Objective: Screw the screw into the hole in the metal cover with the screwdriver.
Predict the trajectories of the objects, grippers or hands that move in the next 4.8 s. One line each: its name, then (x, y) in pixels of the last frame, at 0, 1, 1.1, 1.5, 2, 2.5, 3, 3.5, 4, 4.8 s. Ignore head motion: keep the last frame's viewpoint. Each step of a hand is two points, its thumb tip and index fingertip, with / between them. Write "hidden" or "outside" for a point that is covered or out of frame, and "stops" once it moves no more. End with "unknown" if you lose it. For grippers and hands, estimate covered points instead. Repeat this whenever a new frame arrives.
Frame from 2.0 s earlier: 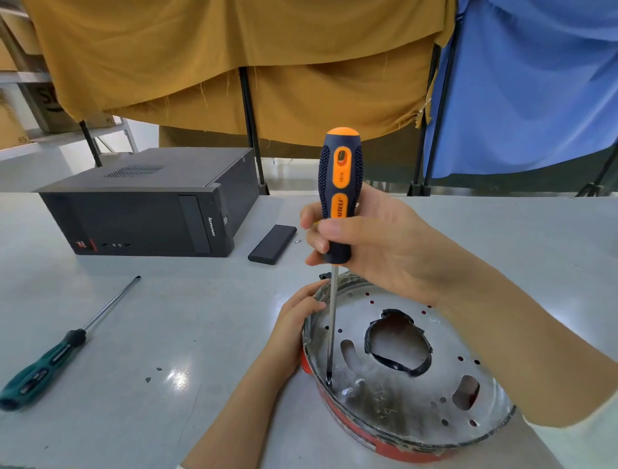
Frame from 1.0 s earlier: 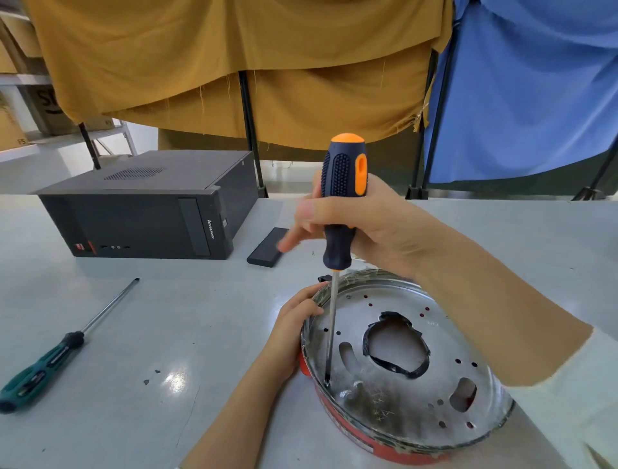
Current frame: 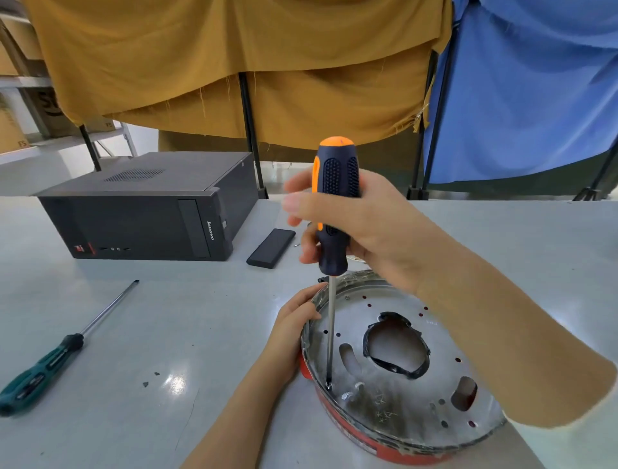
orange and navy screwdriver: (334, 247) (335, 247) (334, 249) (340, 248) (335, 248) (333, 248) (340, 247) (347, 247) (345, 251) (359, 249)
round metal cover on red base: (405, 366) (404, 366) (404, 367) (402, 369) (402, 369) (402, 366) (400, 354) stops
small silver screw: (329, 387) (330, 389) (331, 389) (330, 389) (331, 389) (330, 389) (339, 385) stops
right hand: (288, 207)/(294, 199) (293, 183)/(311, 194) (294, 192)/(297, 184) (301, 183)/(326, 195) (296, 186)/(324, 202) (289, 190)/(321, 206) (297, 190)/(331, 201) (304, 193)/(312, 196) (315, 190)/(289, 192) (325, 174)/(350, 195)

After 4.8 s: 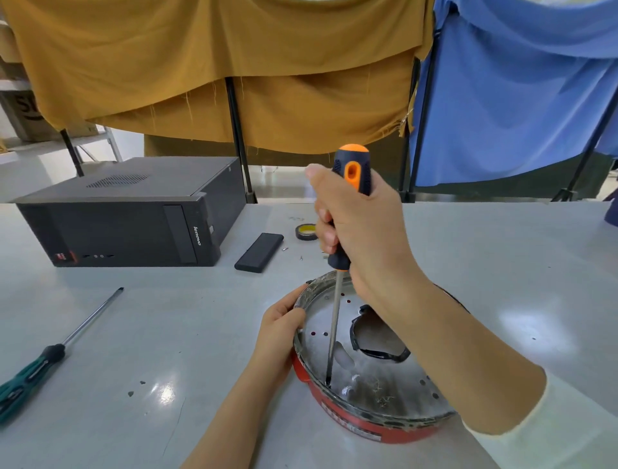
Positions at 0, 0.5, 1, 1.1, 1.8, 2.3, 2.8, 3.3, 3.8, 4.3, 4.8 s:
orange and navy screwdriver: (342, 251) (328, 252) (333, 252) (336, 253) (339, 256) (331, 255) (333, 254) (324, 262) (324, 253) (335, 256) (329, 255)
right hand: (308, 179)/(332, 199) (287, 192)/(318, 206) (298, 189)/(306, 202) (302, 184)/(326, 203) (310, 181)/(327, 205) (291, 189)/(323, 213) (292, 197)/(316, 209) (291, 211)/(289, 214) (281, 195)/(296, 207) (306, 194)/(325, 202) (289, 194)/(313, 205)

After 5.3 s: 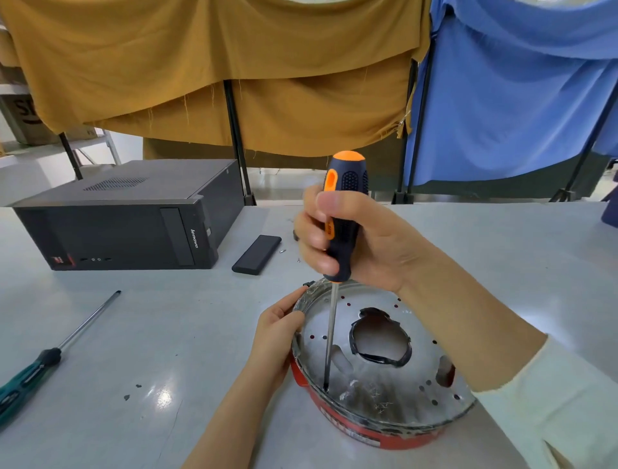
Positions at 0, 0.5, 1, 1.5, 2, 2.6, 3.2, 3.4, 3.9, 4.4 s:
orange and navy screwdriver: (339, 259) (323, 257) (333, 259) (325, 260) (332, 262) (321, 259) (322, 262) (317, 262) (317, 265) (352, 239)
round metal cover on red base: (385, 358) (385, 357) (388, 359) (386, 361) (389, 365) (385, 358) (392, 365) (388, 366) (391, 369) (367, 362)
small silver screw: (325, 390) (325, 389) (326, 390) (324, 391) (322, 394) (327, 389) (322, 394) (323, 393) (325, 395) (292, 387)
left hand: (302, 328)/(322, 292) (303, 326)/(322, 292) (301, 326)/(324, 290) (301, 327)/(324, 297) (310, 326)/(327, 294) (303, 326)/(323, 292) (305, 324)/(324, 305) (307, 325)/(326, 299) (299, 343)/(330, 310) (276, 344)/(312, 301)
right hand: (308, 202)/(322, 217) (282, 210)/(292, 212) (299, 199)/(316, 225) (282, 205)/(324, 222) (292, 221)/(289, 224) (272, 220)/(285, 220) (281, 198)/(311, 225) (267, 213)/(296, 236) (262, 211)/(290, 224) (344, 170)/(362, 218)

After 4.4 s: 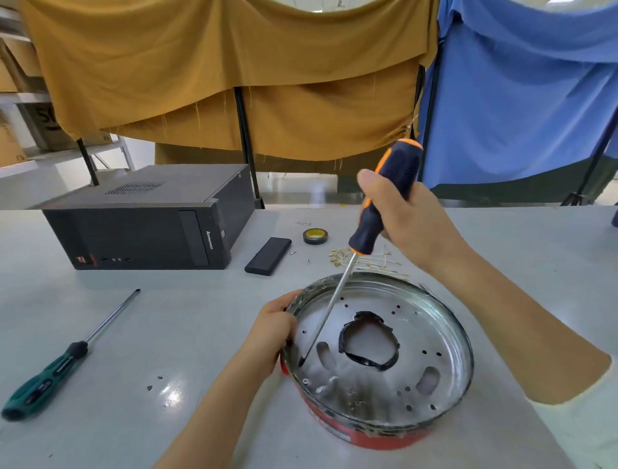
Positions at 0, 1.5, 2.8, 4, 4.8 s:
orange and navy screwdriver: (363, 240) (377, 288) (369, 264) (329, 329) (314, 320)
round metal cover on red base: (378, 356) (360, 340) stops
small silver screw: hidden hidden (350, 290) hidden (366, 396)
left hand: (289, 340)/(323, 299) (307, 259)/(303, 263) (348, 288)/(353, 295) (340, 293)/(348, 294) (343, 294)/(355, 299)
right hand: (356, 176)/(373, 220) (374, 312)/(361, 299) (352, 288)/(358, 262) (351, 340)/(314, 319) (365, 393)/(371, 366)

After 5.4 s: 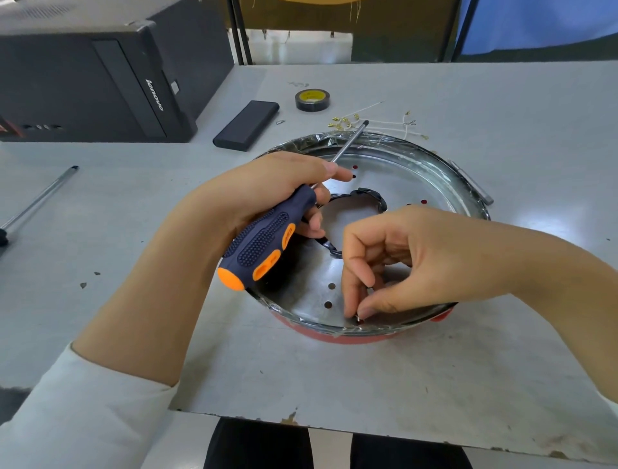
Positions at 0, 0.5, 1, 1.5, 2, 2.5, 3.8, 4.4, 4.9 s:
right hand: (356, 311)/(369, 285) (352, 319)/(360, 297) (355, 319)/(351, 298) (352, 320)/(331, 303) (351, 316)/(345, 321) (350, 308)/(346, 309) (346, 319)/(350, 320) (350, 321)/(344, 318) (352, 319)/(346, 317)

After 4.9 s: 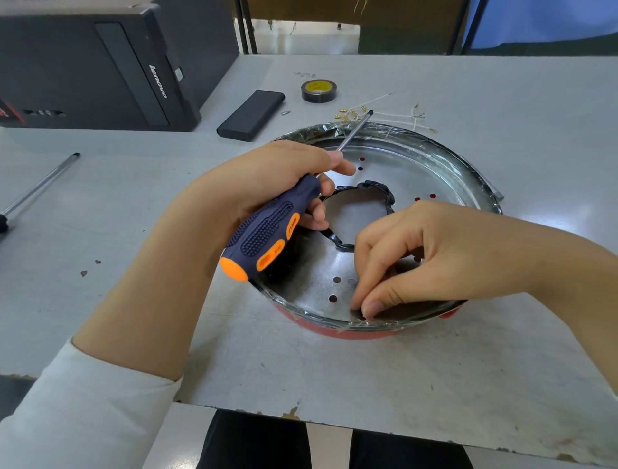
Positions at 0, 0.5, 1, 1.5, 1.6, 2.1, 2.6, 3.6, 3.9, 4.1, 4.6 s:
orange and navy screwdriver: (298, 195) (299, 195) (298, 195) (298, 195) (298, 195) (300, 194) (296, 144) hidden hidden hidden hidden
left hand: (347, 158)/(359, 175) (347, 157)/(360, 175) (346, 157)/(358, 175) (347, 158)/(359, 175) (346, 157)/(358, 175) (343, 157)/(355, 176) (341, 96)/(363, 98) (241, 174)/(236, 157) (249, 185)/(268, 164) stops
right hand: (358, 314)/(353, 311) (352, 310)/(349, 311) (349, 310)/(354, 313) (347, 309)/(348, 310) (349, 309)/(350, 311) (352, 253)/(349, 252) (311, 182)/(263, 80) unknown

